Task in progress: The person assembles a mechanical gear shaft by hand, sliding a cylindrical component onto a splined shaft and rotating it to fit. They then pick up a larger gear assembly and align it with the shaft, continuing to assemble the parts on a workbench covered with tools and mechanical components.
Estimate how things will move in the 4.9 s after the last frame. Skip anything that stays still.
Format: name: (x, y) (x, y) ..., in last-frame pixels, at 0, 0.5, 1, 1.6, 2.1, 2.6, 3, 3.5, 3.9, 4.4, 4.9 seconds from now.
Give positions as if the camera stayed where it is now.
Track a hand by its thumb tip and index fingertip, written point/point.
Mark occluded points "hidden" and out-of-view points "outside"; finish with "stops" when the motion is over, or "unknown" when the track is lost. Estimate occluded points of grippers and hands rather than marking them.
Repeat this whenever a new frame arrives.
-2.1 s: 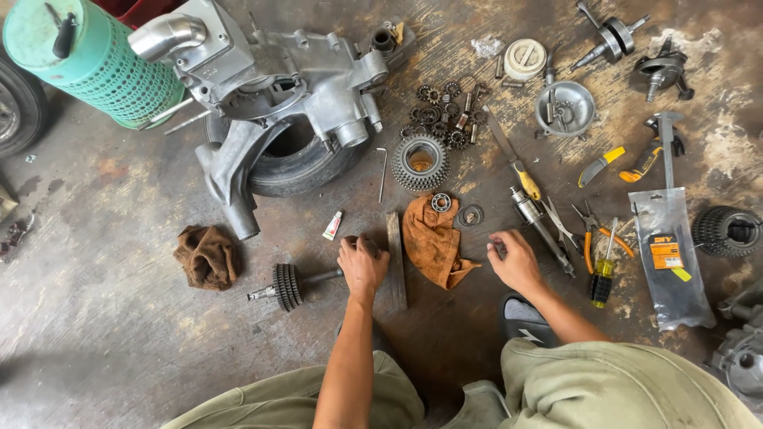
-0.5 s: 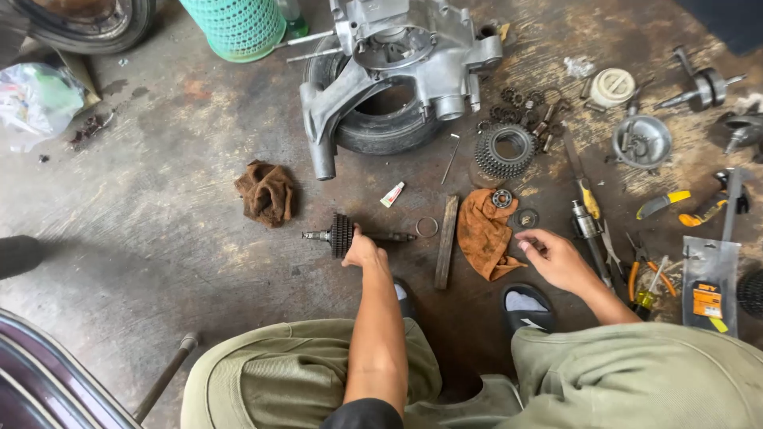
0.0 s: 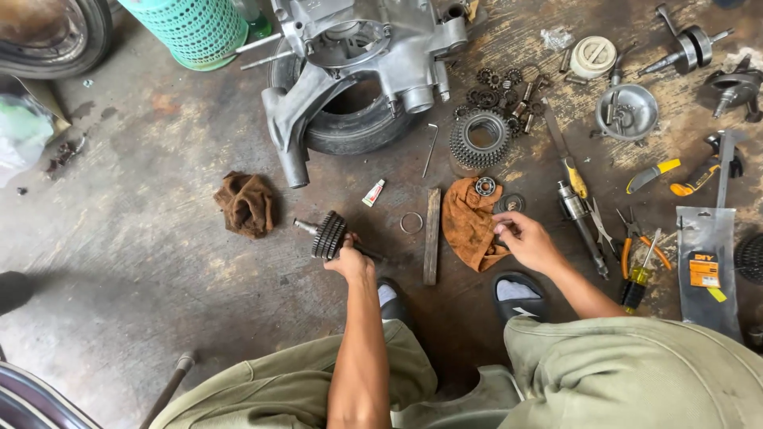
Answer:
shaft with stacked dark gears: (331, 237) (421, 213) (509, 205) (506, 208) (505, 211) (508, 221) (502, 229) (490, 213) stops
left hand: (346, 236)/(325, 249) (441, 238)/(407, 214) (516, 230)/(486, 174) (514, 234)/(484, 182) (486, 214)/(479, 191) (461, 199)/(491, 190) (464, 201)/(492, 200) (453, 192)/(480, 193) stops
right hand: (502, 231)/(494, 221) (486, 216)/(486, 190) (516, 229)/(520, 185) (516, 212)/(509, 196) (512, 214)/(512, 200) (518, 226)/(514, 214) (507, 237)/(507, 227) (500, 222)/(502, 192) (511, 204)/(509, 180) stops

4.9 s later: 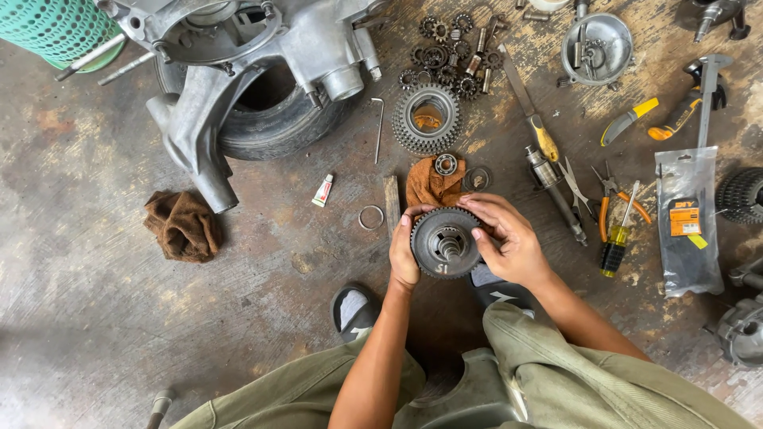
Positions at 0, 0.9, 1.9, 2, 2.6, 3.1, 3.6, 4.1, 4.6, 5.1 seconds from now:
shaft with stacked dark gears: (446, 242) (541, 300) (533, 305) (531, 315) (536, 326) (538, 319) (530, 306) (506, 285) (499, 272) (507, 269)
left hand: (402, 215)/(433, 208) (467, 270)/(524, 239) (506, 257)/(541, 242) (515, 277)/(549, 259) (527, 290)/(560, 278) (522, 274)/(549, 262) (506, 255)/(530, 249) (497, 240)/(507, 226) (498, 248)/(492, 245) (508, 248)/(501, 248)
right hand: (472, 227)/(468, 203) (583, 284)/(560, 241) (537, 335)/(547, 332) (540, 315)/(577, 319) (536, 340)/(545, 304) (564, 366)/(555, 336) (550, 336)/(552, 328) (532, 295)/(535, 280) (517, 293)/(521, 264) (525, 289)/(530, 260)

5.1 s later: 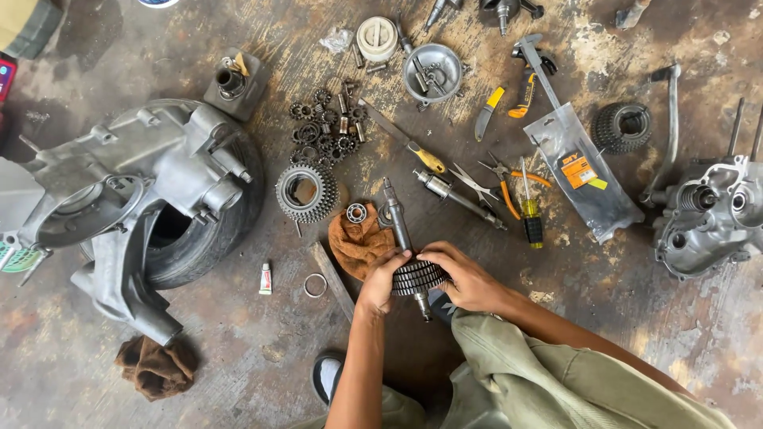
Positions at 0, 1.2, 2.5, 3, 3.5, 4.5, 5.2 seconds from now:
bare splined steel shaft: (459, 198) (459, 198) (459, 198) (462, 203) (464, 220) stops
right hand: (431, 283)/(420, 257) (432, 275)/(421, 250) (449, 261)/(436, 224) (455, 211)/(461, 199) (460, 207)/(449, 205) (448, 212)/(447, 233) (455, 215)/(451, 238)

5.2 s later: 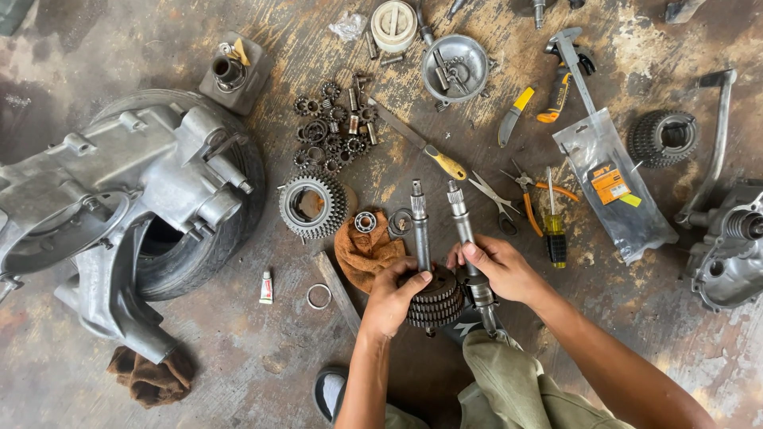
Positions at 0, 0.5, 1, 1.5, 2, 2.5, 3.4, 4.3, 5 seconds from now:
left hand: (428, 278)/(427, 275) (436, 278)/(434, 276) (442, 285)/(433, 270) (441, 286)/(432, 273) (441, 282)/(433, 270) (442, 280)/(437, 271) stops
right hand: (466, 247)/(461, 269) (465, 247)/(466, 266) (464, 264)/(459, 253) (460, 273)/(458, 260) (462, 265)/(466, 262) (463, 250)/(467, 261) stops

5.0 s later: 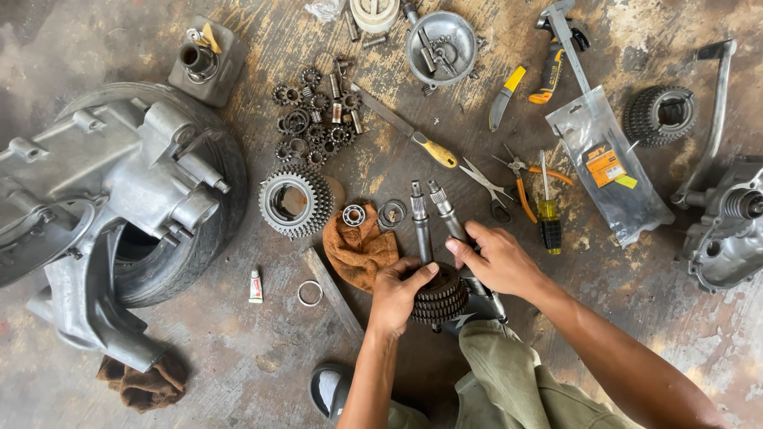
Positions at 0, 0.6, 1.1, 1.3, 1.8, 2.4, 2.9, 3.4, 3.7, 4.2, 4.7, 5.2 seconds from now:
bare splined steel shaft: (465, 249) (465, 249) (464, 248) (465, 249) (464, 248) (461, 236) (459, 232) (464, 227) stops
left hand: (436, 270)/(430, 268) (437, 269)/(430, 267) (437, 268)/(430, 265) (435, 267)/(428, 266) (436, 268)/(429, 266) (423, 265)/(416, 266) stops
right hand: (451, 246)/(463, 261) (450, 246)/(462, 261) (451, 244)/(462, 258) (450, 246)/(463, 260) (450, 244)/(461, 258) (444, 224)/(457, 219) (443, 220)/(454, 205) (450, 217)/(465, 205) (451, 219)/(468, 196) (451, 215)/(469, 181) (418, 250)/(406, 242) (411, 250)/(398, 245)

